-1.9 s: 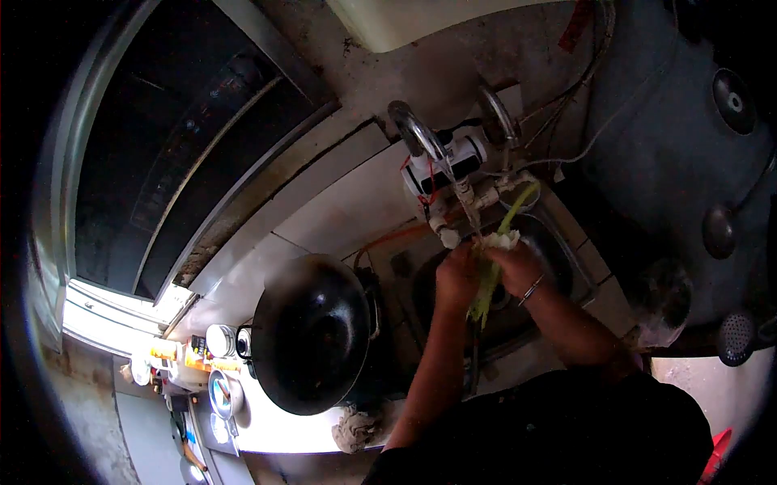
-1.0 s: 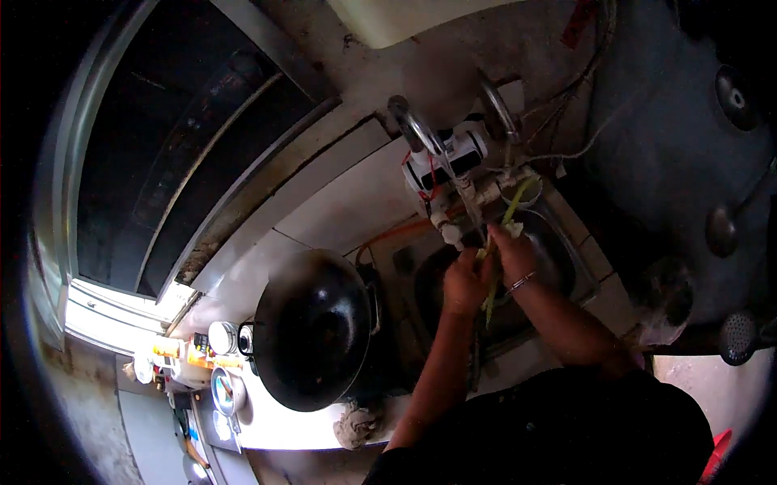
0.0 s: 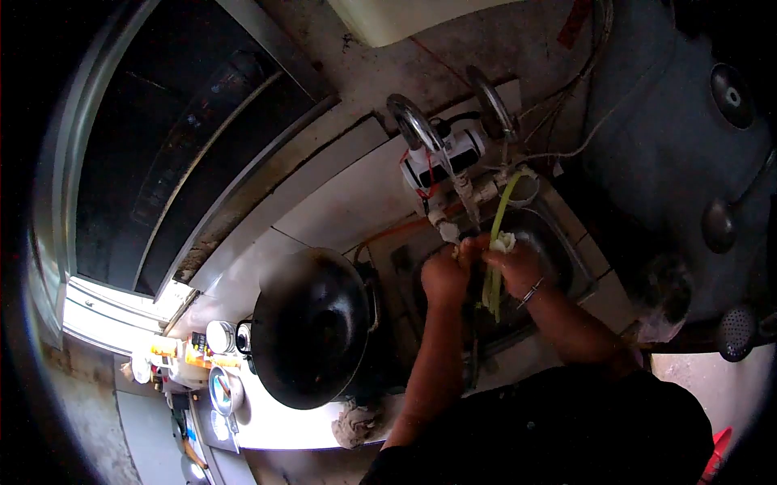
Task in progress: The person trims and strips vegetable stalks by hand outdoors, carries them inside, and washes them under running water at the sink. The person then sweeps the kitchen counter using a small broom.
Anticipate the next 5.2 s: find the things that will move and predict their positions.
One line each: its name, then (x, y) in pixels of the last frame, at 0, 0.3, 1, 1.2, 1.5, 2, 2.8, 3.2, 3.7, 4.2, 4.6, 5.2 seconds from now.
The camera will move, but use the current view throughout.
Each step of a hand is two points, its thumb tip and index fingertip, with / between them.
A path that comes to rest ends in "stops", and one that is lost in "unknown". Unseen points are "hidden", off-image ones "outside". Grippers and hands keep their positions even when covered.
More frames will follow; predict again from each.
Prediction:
bunch of pale green vegetable stalks: (495, 257) (480, 256) (501, 264) (506, 275) (503, 277) (490, 256) (493, 252) (492, 254) (487, 254) (482, 258) (472, 259) (462, 265)
left hand: (468, 245)/(459, 256) (479, 244)/(465, 240) (439, 245)/(431, 253) (469, 243)/(464, 240) (469, 244)/(463, 248) (485, 251)/(477, 238) (493, 258)/(468, 236) (491, 288)/(477, 271) (484, 280)/(468, 258) (486, 286)/(469, 272) (479, 278)/(466, 262) (468, 284)/(453, 261)
right hand: (484, 253)/(478, 242) (476, 281)/(481, 261) (490, 252)/(487, 246) (486, 262)/(485, 257) (490, 252)/(479, 247) (484, 240)/(471, 233) (489, 227)/(480, 228) (493, 214)/(495, 210) (478, 241)/(478, 234) (482, 230)/(472, 230) (465, 247)/(460, 240) (456, 232)/(450, 232)

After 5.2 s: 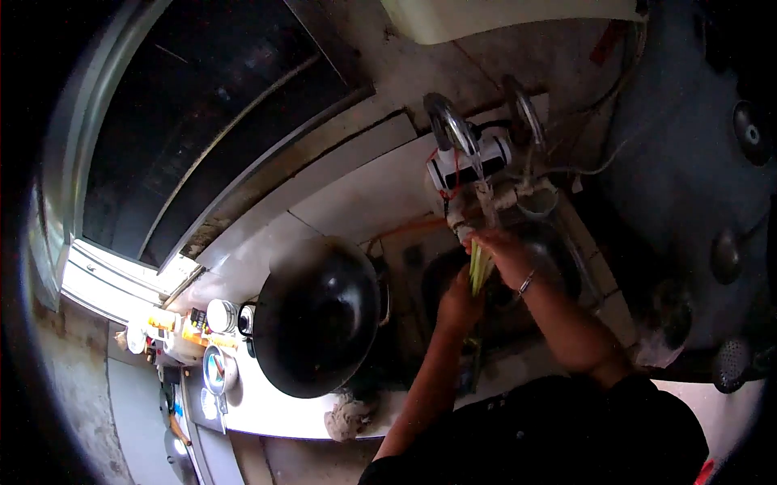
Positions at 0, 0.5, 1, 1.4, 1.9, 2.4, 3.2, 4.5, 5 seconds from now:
bunch of pale green vegetable stalks: (478, 269) (475, 286) (462, 309) (437, 334) (383, 419) outside outside outside outside
left hand: (481, 289)/(469, 265) (472, 309)/(463, 282) (453, 331)/(449, 312) (438, 362)/(429, 342) (391, 438)/(377, 420) outside outside outside outside
right hand: (477, 236)/(469, 235) (495, 154)/(490, 127) (502, 127)/(499, 119) (498, 134)/(498, 125) (468, 148)/(476, 139) (496, 292)/(493, 284) (358, 442)/(354, 435) (262, 457)/(264, 450) (229, 433)/(231, 428)

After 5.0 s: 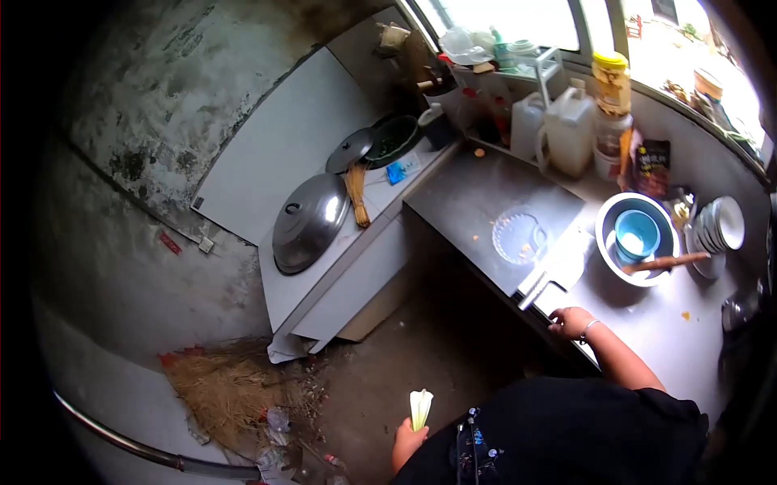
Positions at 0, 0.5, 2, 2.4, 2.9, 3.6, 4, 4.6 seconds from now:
bunch of pale green vegetable stalks: (419, 413) (386, 382) hidden hidden hidden hidden hidden hidden
left hand: (429, 427)/(420, 424) (393, 391)/(386, 389) unknown
right hand: (550, 331)/(551, 321) (489, 275)/(491, 268) (471, 167)/(474, 167) (466, 193)/(466, 197) (458, 241)/(458, 245) (530, 200)/(525, 204) (509, 121)/(515, 120) (531, 253)/(549, 247)

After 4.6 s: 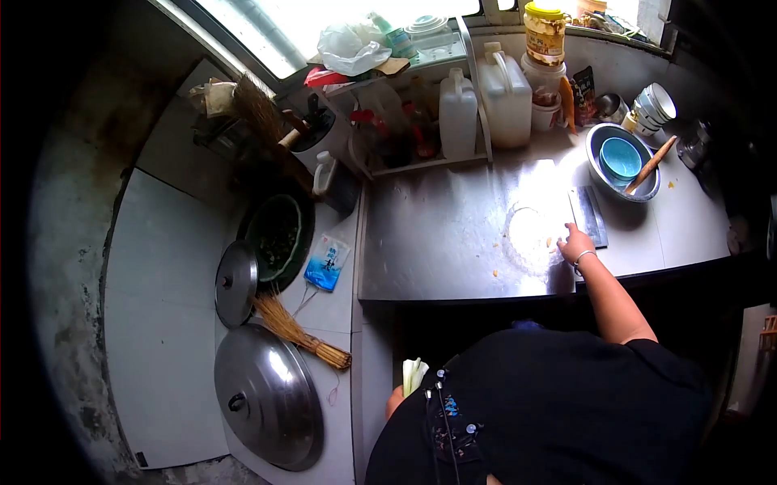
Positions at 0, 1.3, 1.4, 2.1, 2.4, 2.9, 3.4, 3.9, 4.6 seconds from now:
bunch of pale green vegetable stalks: hidden (409, 388) (410, 388) (389, 380) (374, 381) (376, 455) (386, 472) (368, 399) (324, 395)
clear plastic bowl: (535, 239) (471, 230) (470, 258) (431, 269) (412, 363) (400, 430) (404, 446) (403, 386) (352, 369)
small straw hand broom: (300, 333) (300, 333) (300, 333) (300, 333) (300, 333) (301, 334) (313, 344) (449, 238) (469, 336)
right hand: (561, 243)/(569, 225) (515, 241)/(505, 226) (504, 255)/(491, 247) (466, 278)/(458, 272) (436, 359)/(424, 355) (336, 364)/(330, 341) (337, 374)/(336, 359) (517, 311)/(507, 273) (548, 360)/(527, 327)

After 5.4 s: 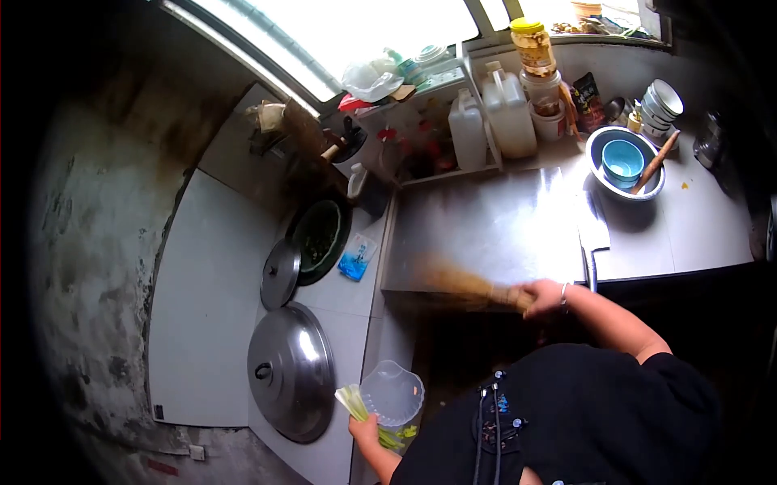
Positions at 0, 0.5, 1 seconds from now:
clear plastic bowl: (392, 393) (384, 408) (381, 401)
small straw hand broom: (474, 286) (427, 307) (419, 336)
right hand: (527, 317)/(514, 293) (475, 331)/(473, 322) (475, 341)/(456, 323)

